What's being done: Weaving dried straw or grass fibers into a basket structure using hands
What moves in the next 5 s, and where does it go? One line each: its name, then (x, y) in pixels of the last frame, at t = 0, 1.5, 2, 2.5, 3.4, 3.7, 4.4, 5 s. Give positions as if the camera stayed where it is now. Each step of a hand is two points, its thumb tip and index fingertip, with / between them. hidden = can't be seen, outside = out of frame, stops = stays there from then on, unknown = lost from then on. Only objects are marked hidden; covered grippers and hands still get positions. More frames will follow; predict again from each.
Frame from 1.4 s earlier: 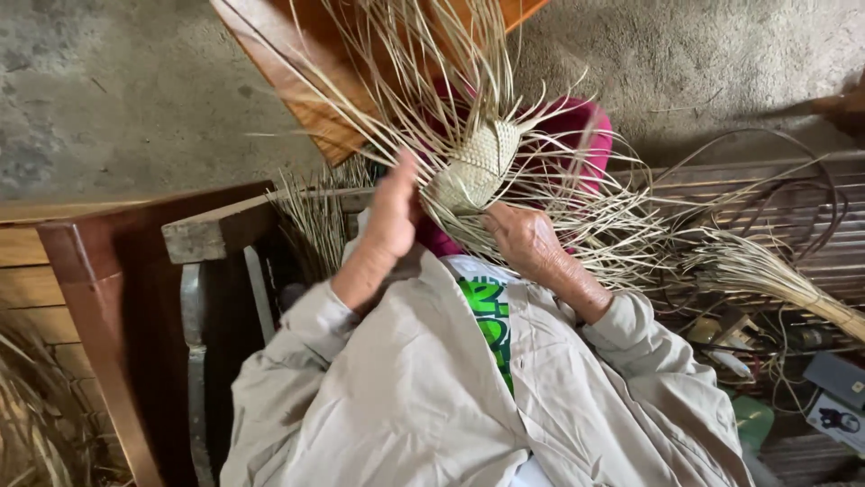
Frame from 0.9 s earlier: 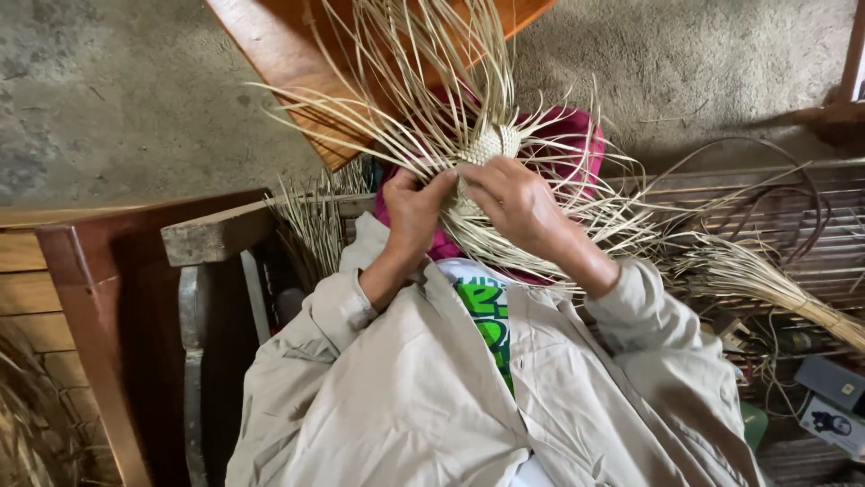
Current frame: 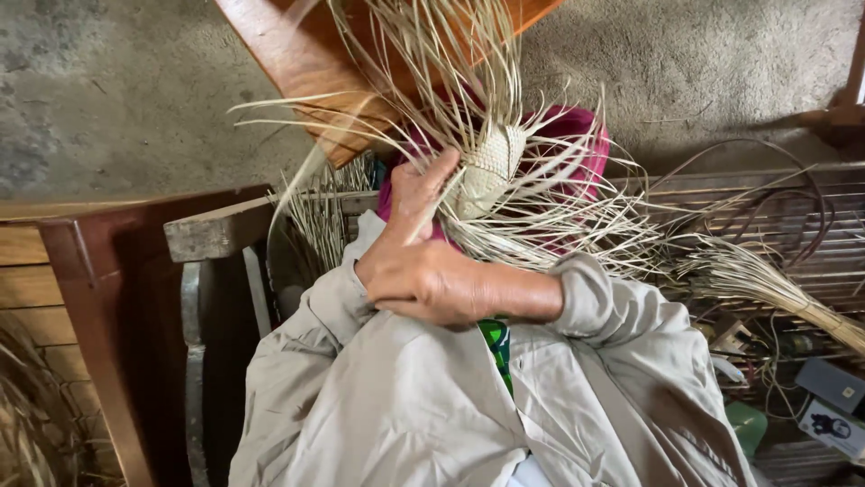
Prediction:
left hand: (452, 155)/(446, 161) (419, 195)/(413, 200) (426, 203)/(423, 212) (434, 203)/(440, 197) (446, 198)/(443, 201) (445, 198)/(440, 192) (448, 193)/(448, 194) (442, 187)/(442, 193)
right hand: (385, 289)/(374, 279) (458, 263)/(448, 220) (504, 224)/(506, 170) (416, 194)/(433, 176) (441, 200)/(454, 198) (441, 183)/(458, 180) (453, 196)/(469, 197) (452, 185)/(476, 185)

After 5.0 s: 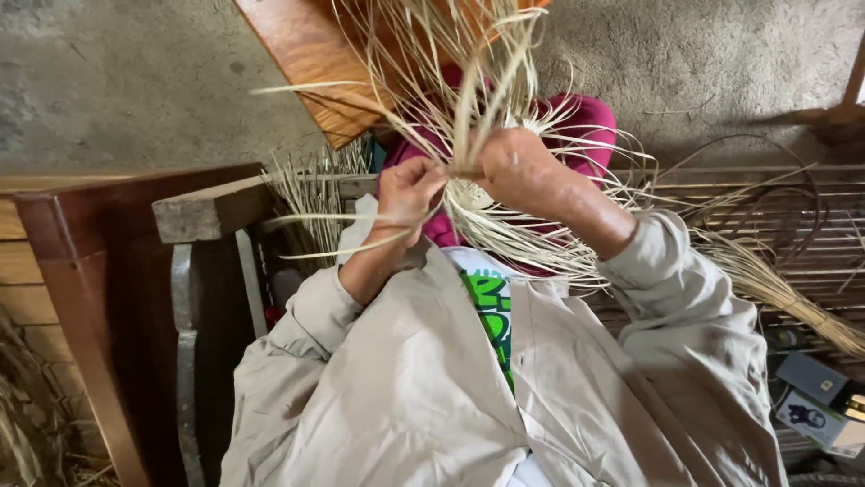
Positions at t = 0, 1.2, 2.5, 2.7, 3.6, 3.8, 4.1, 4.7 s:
left hand: (446, 173)/(445, 178) (458, 177)/(464, 168) (454, 176)/(460, 173) (465, 183)/(460, 180) (459, 161)/(458, 153) (463, 160)/(459, 156) (480, 186)/(473, 170) (466, 166)/(463, 156)
right hand: (457, 171)/(482, 172) (463, 171)/(468, 175) (462, 177)/(468, 180) (452, 162)/(457, 162) (469, 181)/(472, 172) (479, 173)/(488, 166) (478, 190)/(485, 186) (414, 242)/(433, 175)

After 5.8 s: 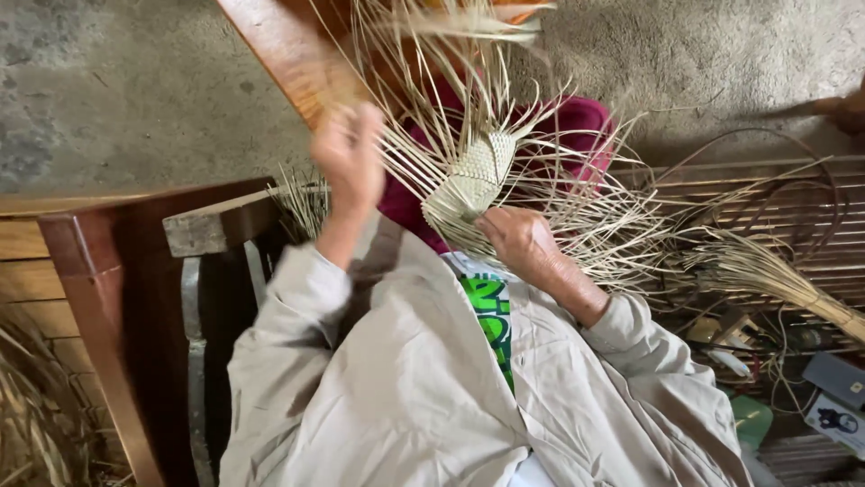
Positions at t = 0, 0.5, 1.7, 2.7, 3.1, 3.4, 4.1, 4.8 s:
left hand: (375, 106)/(382, 121) (435, 158)/(446, 163) (452, 181)/(437, 170) (478, 221)/(486, 209) (427, 202)/(412, 202) (426, 200)/(415, 208) (430, 210)/(424, 210) (427, 199)/(423, 195)
right hand: (478, 225)/(490, 231) (475, 222)/(487, 227) (454, 169)/(451, 166) (491, 237)/(486, 232) (451, 260)/(437, 211) (444, 259)/(434, 211) (476, 220)/(474, 176) (424, 196)/(458, 187)

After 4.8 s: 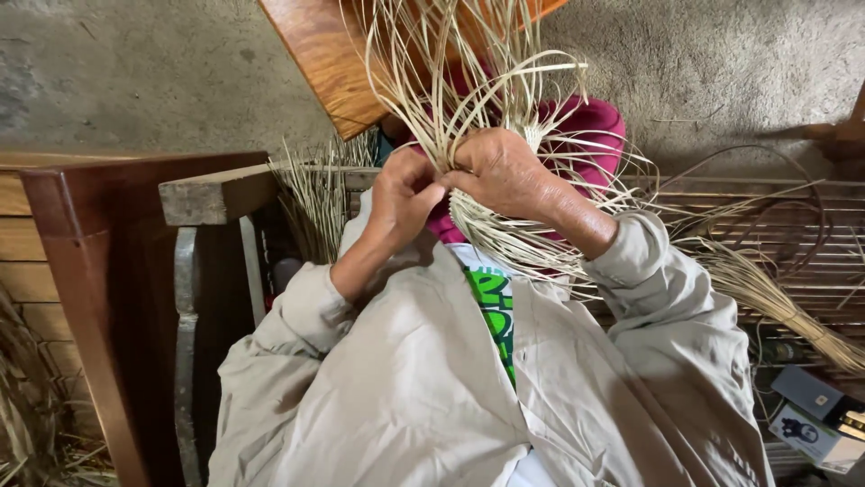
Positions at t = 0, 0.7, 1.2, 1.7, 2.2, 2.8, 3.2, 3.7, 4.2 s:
left hand: (442, 186)/(438, 182) (454, 189)/(452, 182) (450, 182)/(455, 182) (455, 186)/(452, 185) (458, 181)/(455, 180) (464, 182)/(463, 177) (462, 181)/(464, 177) (463, 177)/(465, 175) (462, 184)/(462, 182)
right hand: (441, 182)/(477, 177) (448, 175)/(467, 186) (450, 191)/(468, 198) (452, 163)/(468, 161) (450, 154)/(465, 154) (462, 156)/(472, 157) (464, 170)/(474, 173) (466, 183)/(479, 186) (464, 167)/(463, 167)

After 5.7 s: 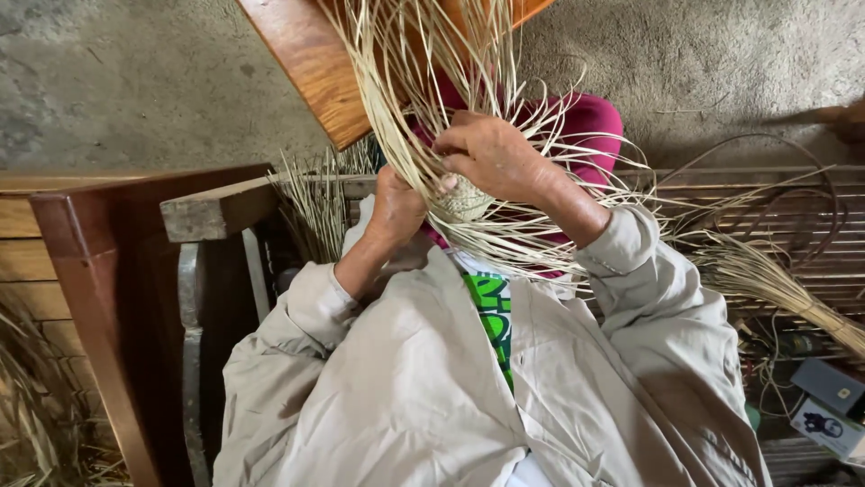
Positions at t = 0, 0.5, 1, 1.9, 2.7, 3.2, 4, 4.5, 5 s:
partly woven straw basket: (476, 177) (479, 177) (484, 174) (487, 164) (480, 173) (509, 147) (510, 144) (514, 137) (523, 143)
left hand: (462, 181)/(453, 164) (459, 180)/(455, 174) (462, 187)/(462, 172) (452, 160)/(449, 156) (375, 116)/(389, 133) (489, 158)/(480, 137) (495, 160)/(484, 149) (432, 162)/(430, 165) (423, 195)/(423, 163)
right hand: (447, 162)/(439, 151) (441, 161)/(446, 156) (460, 219)/(473, 193) (513, 210)/(539, 178) (484, 226)/(484, 228) (492, 206)/(498, 206) (482, 157)/(475, 145) (436, 168)/(436, 185) (504, 160)/(505, 190)

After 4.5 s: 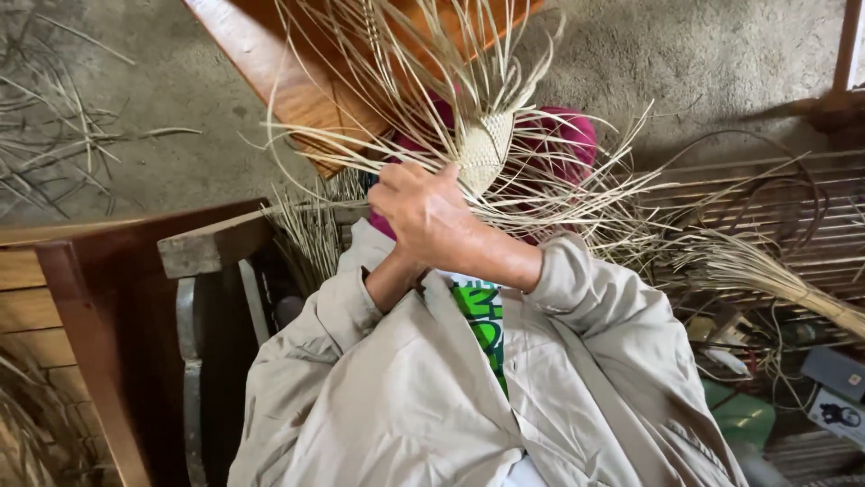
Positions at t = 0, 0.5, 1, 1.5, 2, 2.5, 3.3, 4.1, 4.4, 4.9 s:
partly woven straw basket: (482, 154) (493, 158) (491, 169) (487, 173) (487, 165) stops
left hand: (407, 183)/(405, 186) (403, 215)/(401, 185) (470, 192)/(465, 198) (444, 197)/(425, 199) (452, 204)/(445, 204) (442, 198)/(438, 200) (442, 190)/(442, 180) (441, 191)/(442, 189) (434, 188)/(438, 184) (447, 196)/(446, 190)
right hand: (413, 189)/(415, 205) (477, 176)/(480, 204) (470, 207)/(490, 227) (462, 207)/(480, 225) (461, 201)/(472, 212) (538, 197)/(537, 185) (431, 190)/(426, 191) (435, 186)/(437, 184) (436, 198)/(440, 192) (425, 203)/(428, 188)

